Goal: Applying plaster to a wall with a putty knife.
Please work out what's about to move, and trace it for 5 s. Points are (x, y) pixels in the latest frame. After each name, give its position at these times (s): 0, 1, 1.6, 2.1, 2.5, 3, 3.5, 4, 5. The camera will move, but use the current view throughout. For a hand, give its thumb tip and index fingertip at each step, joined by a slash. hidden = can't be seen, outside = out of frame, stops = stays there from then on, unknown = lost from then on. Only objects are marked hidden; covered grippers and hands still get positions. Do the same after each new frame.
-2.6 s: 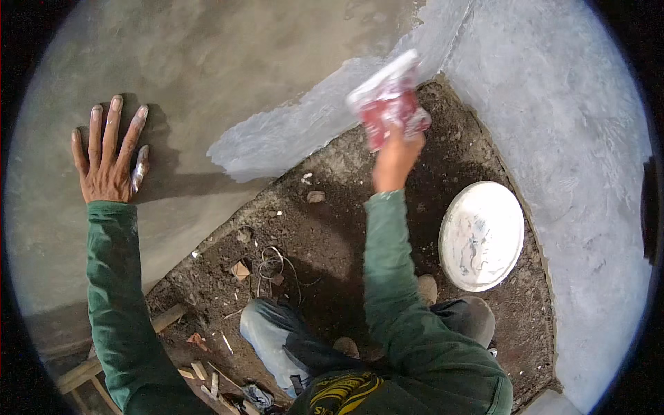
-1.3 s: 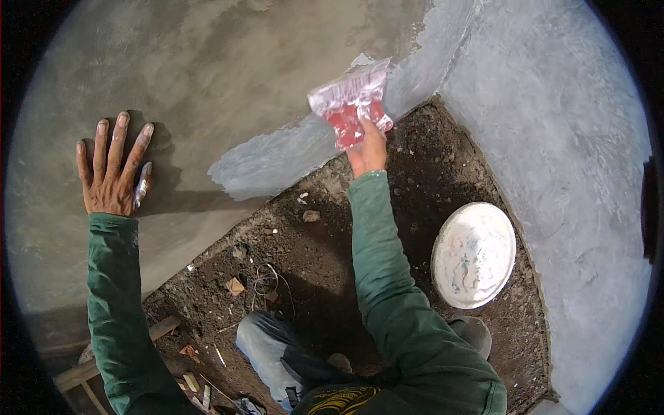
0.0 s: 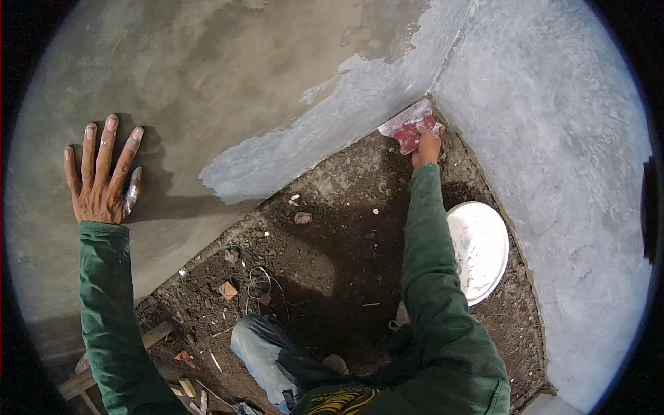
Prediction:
red putty knife: (411, 128) (406, 132) (403, 101) (378, 130) (392, 124) (283, 166) (344, 133) (316, 132) (236, 201)
right hand: (419, 126)/(418, 122) (411, 130)/(410, 127) (408, 103)/(414, 95) (380, 130)/(383, 122) (398, 120)/(401, 111) (276, 184)/(283, 165) (340, 151)/(348, 131) (312, 154)/(302, 129) (252, 216)/(244, 190)

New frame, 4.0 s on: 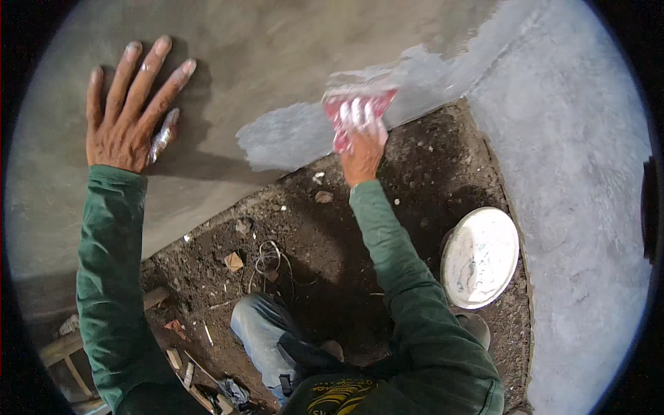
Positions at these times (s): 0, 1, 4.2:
red putty knife: (357, 114) (268, 169) (494, 263)
left hand: (173, 111)/(192, 67) (174, 112)/(195, 69) (183, 106)/(188, 51)
right hand: (348, 136)/(345, 109) (281, 188)/(280, 159) (500, 275)/(500, 263)

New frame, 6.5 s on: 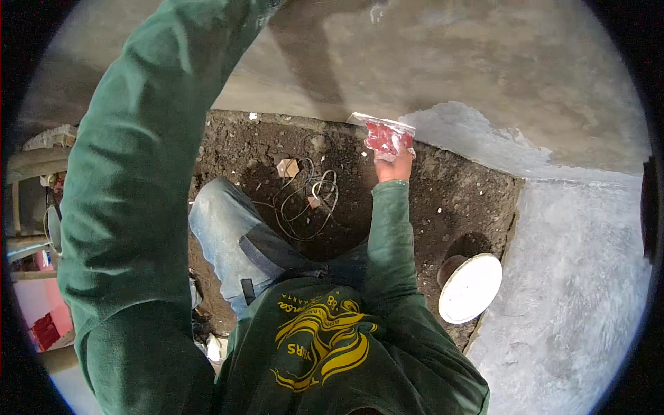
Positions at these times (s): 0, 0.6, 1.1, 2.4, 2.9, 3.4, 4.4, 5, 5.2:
red putty knife: (386, 136) (451, 127) (421, 148) (339, 115) (431, 144) (360, 120) (359, 145) (389, 154) (392, 144)
right hand: (395, 135)/(396, 128) (459, 149)/(465, 132) (409, 153)/(422, 145) (322, 120)/(340, 111) (424, 148)/(438, 142) (349, 137)/(365, 123) (364, 149)/(367, 144) (396, 156)/(399, 148) (402, 146)/(406, 142)

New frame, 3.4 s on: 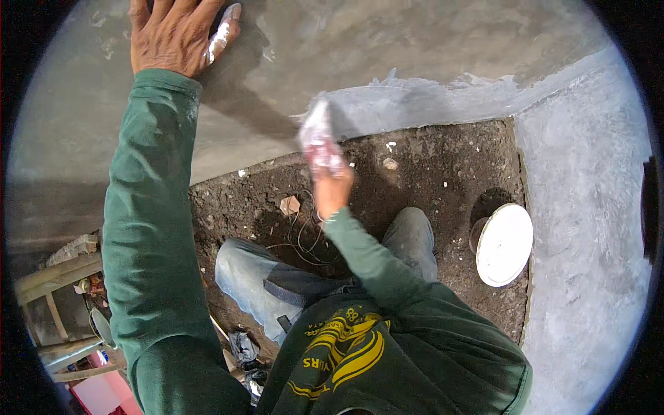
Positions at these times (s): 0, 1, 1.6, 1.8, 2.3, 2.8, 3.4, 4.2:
red putty knife: (320, 139) (339, 158) (367, 154) (368, 143) (369, 116) (326, 154) (319, 150) (361, 116)
left hand: outside (181, 18)/outside (185, 25)/outside (205, 28)/outside (187, 64)/outside (160, 112)/(121, 57) unknown
right hand: (317, 159)/(325, 140) (345, 159)/(346, 154) (375, 153)/(374, 144) (378, 141)/(380, 136) (382, 123)/(380, 112) (332, 153)/(327, 146) (323, 141)/(316, 135) (374, 129)/(371, 106)

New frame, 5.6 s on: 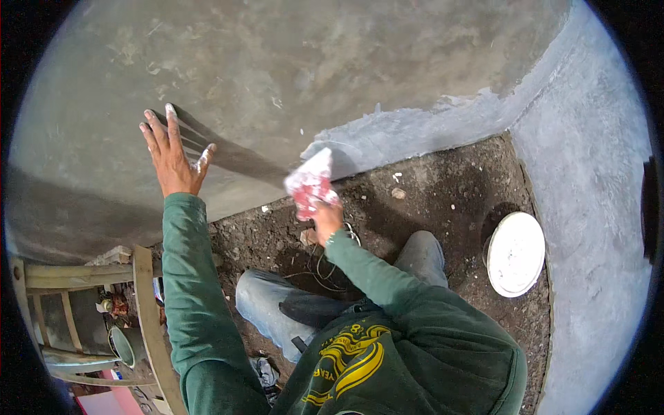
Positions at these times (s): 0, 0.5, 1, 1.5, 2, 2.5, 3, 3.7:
red putty knife: (311, 185) (299, 162) (382, 172) (283, 175) (308, 210) (303, 194) (330, 167) (288, 215)
right hand: (314, 197)/(318, 184) (295, 180)/(299, 168) (382, 178)/(385, 171) (288, 192)/(290, 177) (311, 210)/(309, 206) (305, 190)/(305, 184) (333, 190)/(330, 178) (291, 221)/(293, 213)

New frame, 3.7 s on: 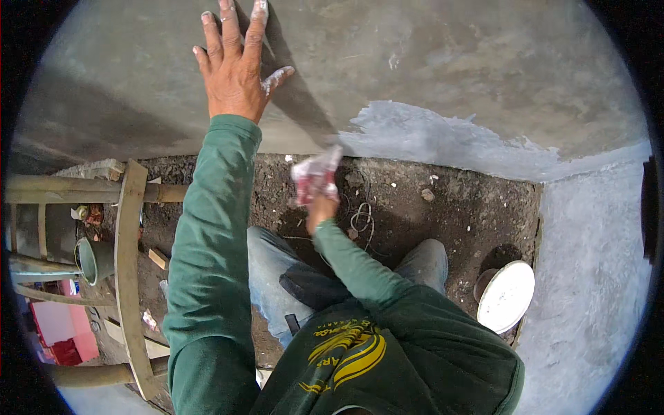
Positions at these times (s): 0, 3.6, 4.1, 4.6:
red putty knife: (315, 176) (516, 299) (523, 319) (525, 323)
right hand: (317, 183)/(321, 175) (513, 311)/(518, 305) (520, 327)/(523, 317) (522, 334)/(527, 326)

